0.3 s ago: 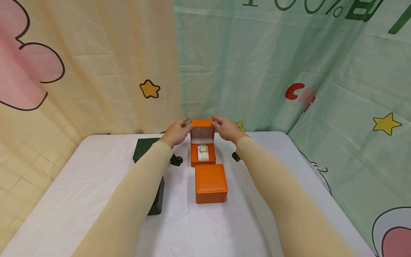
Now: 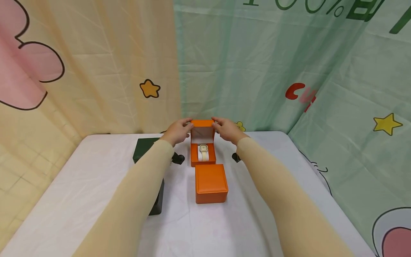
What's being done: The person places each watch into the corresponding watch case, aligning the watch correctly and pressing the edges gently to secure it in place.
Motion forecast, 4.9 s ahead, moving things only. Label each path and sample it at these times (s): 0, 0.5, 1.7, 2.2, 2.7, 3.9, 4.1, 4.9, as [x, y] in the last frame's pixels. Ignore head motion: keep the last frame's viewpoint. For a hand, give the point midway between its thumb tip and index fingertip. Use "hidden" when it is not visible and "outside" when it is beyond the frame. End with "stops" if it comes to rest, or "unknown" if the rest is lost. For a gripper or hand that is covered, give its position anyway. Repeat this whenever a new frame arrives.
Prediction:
left hand: [191, 121] [192, 123] [193, 132] [194, 133] [194, 136] [195, 144] [195, 146] [195, 152]
right hand: [210, 121] [210, 123] [210, 130] [210, 133] [210, 134] [211, 143] [211, 145] [211, 150]

